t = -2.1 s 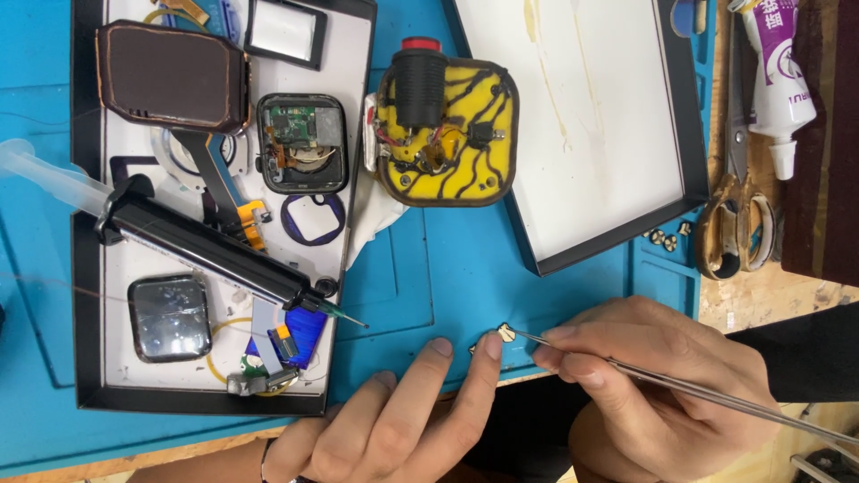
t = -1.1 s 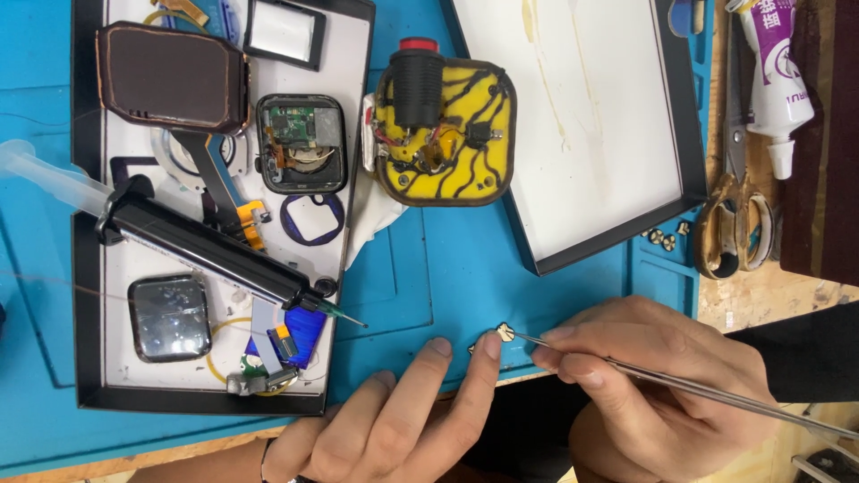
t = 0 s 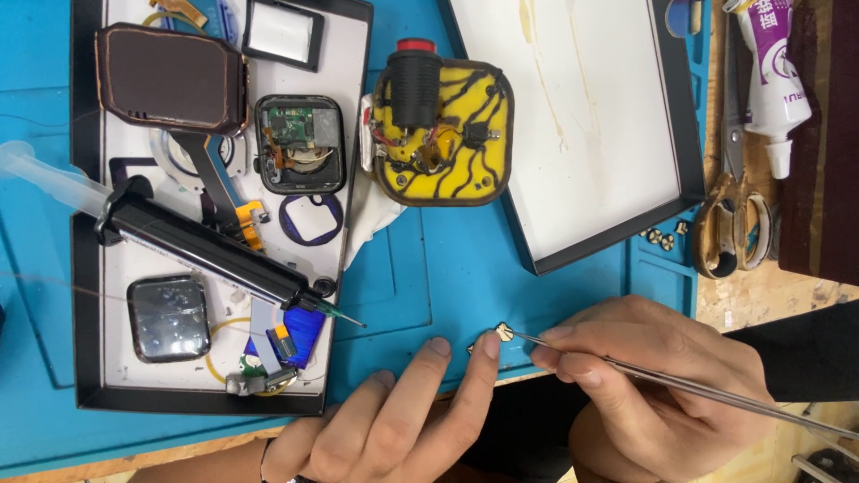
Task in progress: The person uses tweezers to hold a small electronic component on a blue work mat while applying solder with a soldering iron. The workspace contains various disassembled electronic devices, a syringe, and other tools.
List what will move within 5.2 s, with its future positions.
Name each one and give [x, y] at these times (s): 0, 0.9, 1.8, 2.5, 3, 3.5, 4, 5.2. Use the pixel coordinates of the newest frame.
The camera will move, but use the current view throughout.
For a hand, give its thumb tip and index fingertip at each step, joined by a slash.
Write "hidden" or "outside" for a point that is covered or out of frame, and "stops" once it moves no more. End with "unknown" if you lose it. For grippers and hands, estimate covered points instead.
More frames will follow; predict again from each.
long metal tweezers: [697, 388] [700, 388] [701, 388] [729, 378] [838, 381] outside outside outside
left hand: [480, 369]/[489, 343] [477, 372]/[489, 343] [480, 373]/[489, 346] [486, 397]/[502, 346] [483, 435]/[497, 380] unknown
right hand: [565, 360]/[564, 336] [562, 364]/[562, 332] [564, 358]/[565, 329] [592, 345]/[585, 325] [654, 349]/[621, 340] outside/[768, 397] outside/[575, 465] [371, 428]/[374, 410]

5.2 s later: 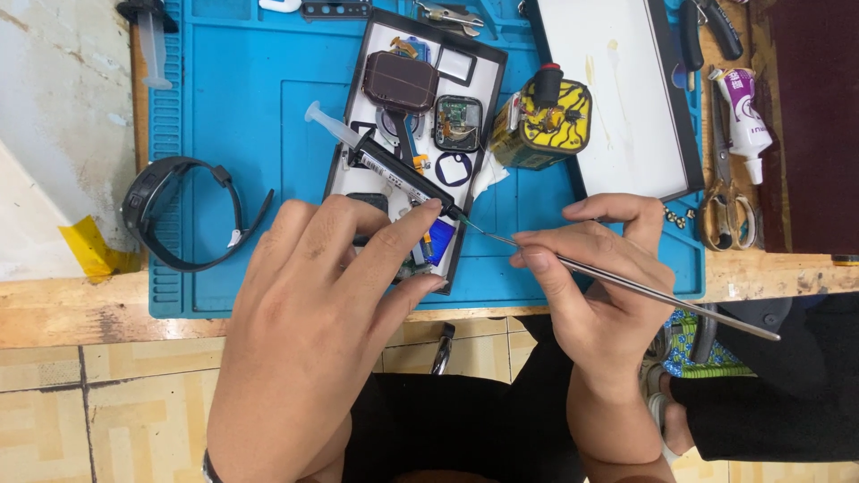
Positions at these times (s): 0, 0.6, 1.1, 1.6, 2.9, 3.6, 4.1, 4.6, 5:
long metal tweezers: [631, 284] [642, 279] [668, 275] [753, 283] [705, 271] stops
left hand: [438, 272]/[427, 205] [445, 278]/[437, 216] [448, 295]/[438, 270] [542, 318]/[550, 290] [540, 294]/[562, 269] [547, 282]/[563, 261] stops
right hand: [529, 246]/[523, 249] [542, 241]/[533, 242] [568, 239]/[548, 243] [660, 259]/[634, 270] [632, 257]/[620, 252] [624, 260]/[617, 253] stops

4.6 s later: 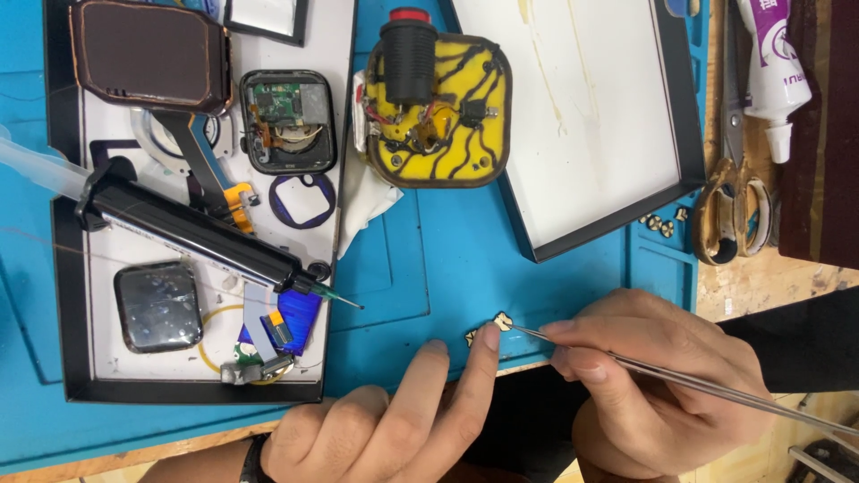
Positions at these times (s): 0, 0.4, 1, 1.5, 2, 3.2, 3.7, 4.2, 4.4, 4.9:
left hand: [458, 375]/[486, 329] [456, 375]/[489, 329] [464, 368]/[486, 329] [461, 371]/[486, 329] [466, 367]/[485, 330] [461, 371]/[485, 328] [469, 370]/[488, 329] stops

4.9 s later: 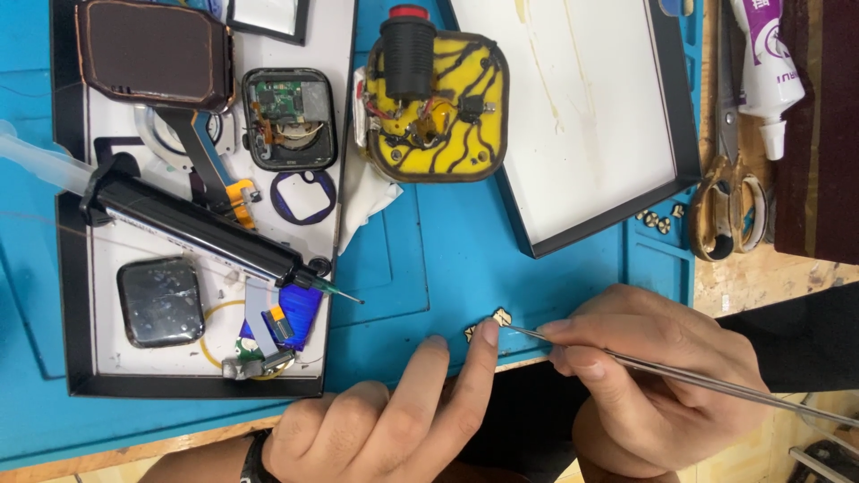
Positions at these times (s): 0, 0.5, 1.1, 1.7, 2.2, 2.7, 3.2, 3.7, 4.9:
long metal tweezers: [693, 377] [696, 379] [693, 380] [828, 359] hidden hidden outside outside outside
left hand: [470, 362]/[488, 325] [465, 363]/[487, 324] [468, 363]/[487, 327] [468, 381]/[487, 354] unknown
right hand: [565, 349]/[563, 320] [564, 350]/[564, 324] [566, 352]/[560, 325] [699, 334]/[634, 322] unknown

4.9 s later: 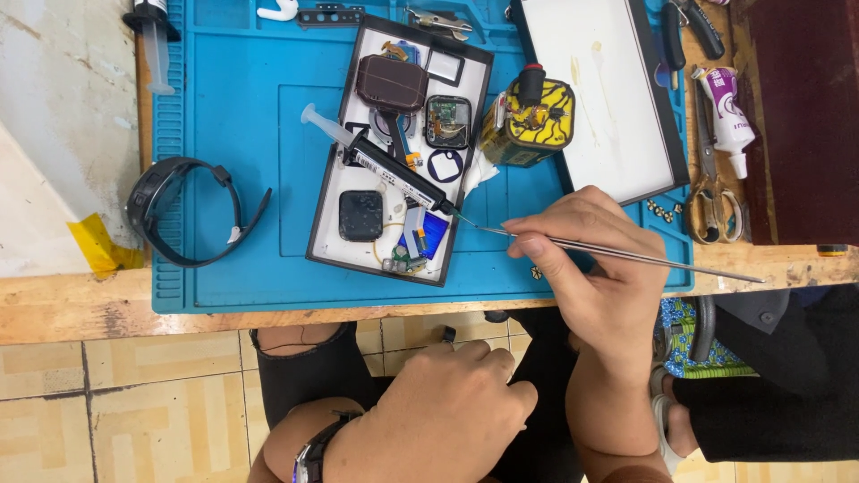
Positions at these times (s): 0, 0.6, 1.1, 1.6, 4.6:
long metal tweezers: [620, 254] [622, 251] [666, 224] [711, 234] [632, 257]
left hand: [507, 406]/[492, 415] [510, 410]/[493, 415] [530, 408]/[492, 401] [509, 351]/[497, 361] [632, 437]/[593, 457]
right hand: [518, 235]/[513, 237] [520, 232]/[514, 231] [594, 215]/[565, 223] [668, 228]/[627, 242] [541, 236]/[528, 232]

